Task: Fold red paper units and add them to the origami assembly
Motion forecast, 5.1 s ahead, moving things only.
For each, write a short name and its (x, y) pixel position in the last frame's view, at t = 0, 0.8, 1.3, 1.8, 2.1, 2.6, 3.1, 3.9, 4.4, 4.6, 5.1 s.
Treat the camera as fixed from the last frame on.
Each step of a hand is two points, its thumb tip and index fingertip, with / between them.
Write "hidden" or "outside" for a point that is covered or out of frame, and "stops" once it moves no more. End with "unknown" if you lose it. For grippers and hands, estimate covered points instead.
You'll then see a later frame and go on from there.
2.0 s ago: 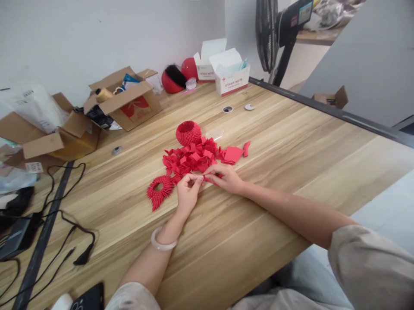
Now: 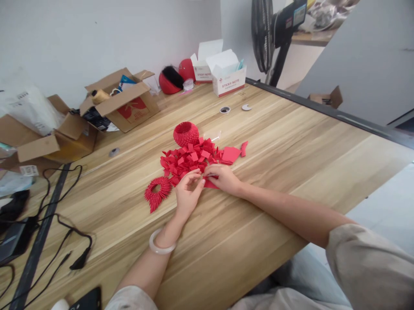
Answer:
small red paper strip: hidden hidden hidden (213, 170) (208, 176) stops
right hand: (209, 176)/(204, 179) (208, 175)/(204, 177) (221, 157)/(217, 153) (212, 165)/(209, 165) (204, 179)/(205, 177) (204, 178)/(204, 176) (203, 183)/(200, 175) stops

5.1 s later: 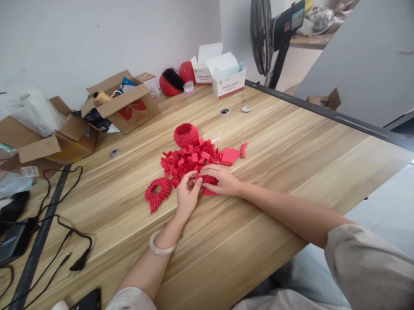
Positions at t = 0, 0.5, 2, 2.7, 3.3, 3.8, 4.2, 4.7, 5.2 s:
small red paper strip: (208, 179) (206, 176) (205, 177) (214, 177) (214, 170) (206, 174) (204, 175) stops
left hand: (202, 178)/(198, 172) (204, 180)/(197, 170) (199, 178)/(199, 177) (198, 179)/(197, 175) (203, 182)/(204, 178) (203, 182)/(204, 179) (204, 182)/(206, 177) (200, 179)/(204, 184) (203, 180)/(205, 179)
right hand: (205, 184)/(198, 178) (204, 181)/(199, 173) (210, 170)/(200, 164) (213, 166)/(206, 165) (220, 164)/(211, 162) (214, 167)/(209, 163) (212, 169)/(208, 165) (210, 172)/(206, 166) (210, 172)/(206, 172)

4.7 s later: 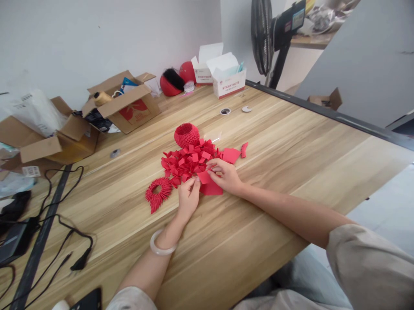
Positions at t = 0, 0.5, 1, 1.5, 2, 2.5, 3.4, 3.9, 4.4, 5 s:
left hand: (200, 179)/(205, 184) (203, 180)/(206, 179) (199, 178)/(201, 177) (200, 179)/(201, 175) (197, 179)/(196, 177) (198, 178)/(190, 173) (197, 178)/(193, 175) (199, 177)/(196, 174) (199, 179)/(198, 176) (201, 180)/(199, 175)
right hand: (210, 172)/(206, 166) (210, 172)/(207, 171) (207, 179)/(205, 180) (203, 184)/(203, 179) (210, 178)/(203, 179) (204, 184)/(204, 185) (204, 183)/(199, 181) (204, 182)/(201, 184) (203, 178)/(204, 180) (202, 179)/(208, 186)

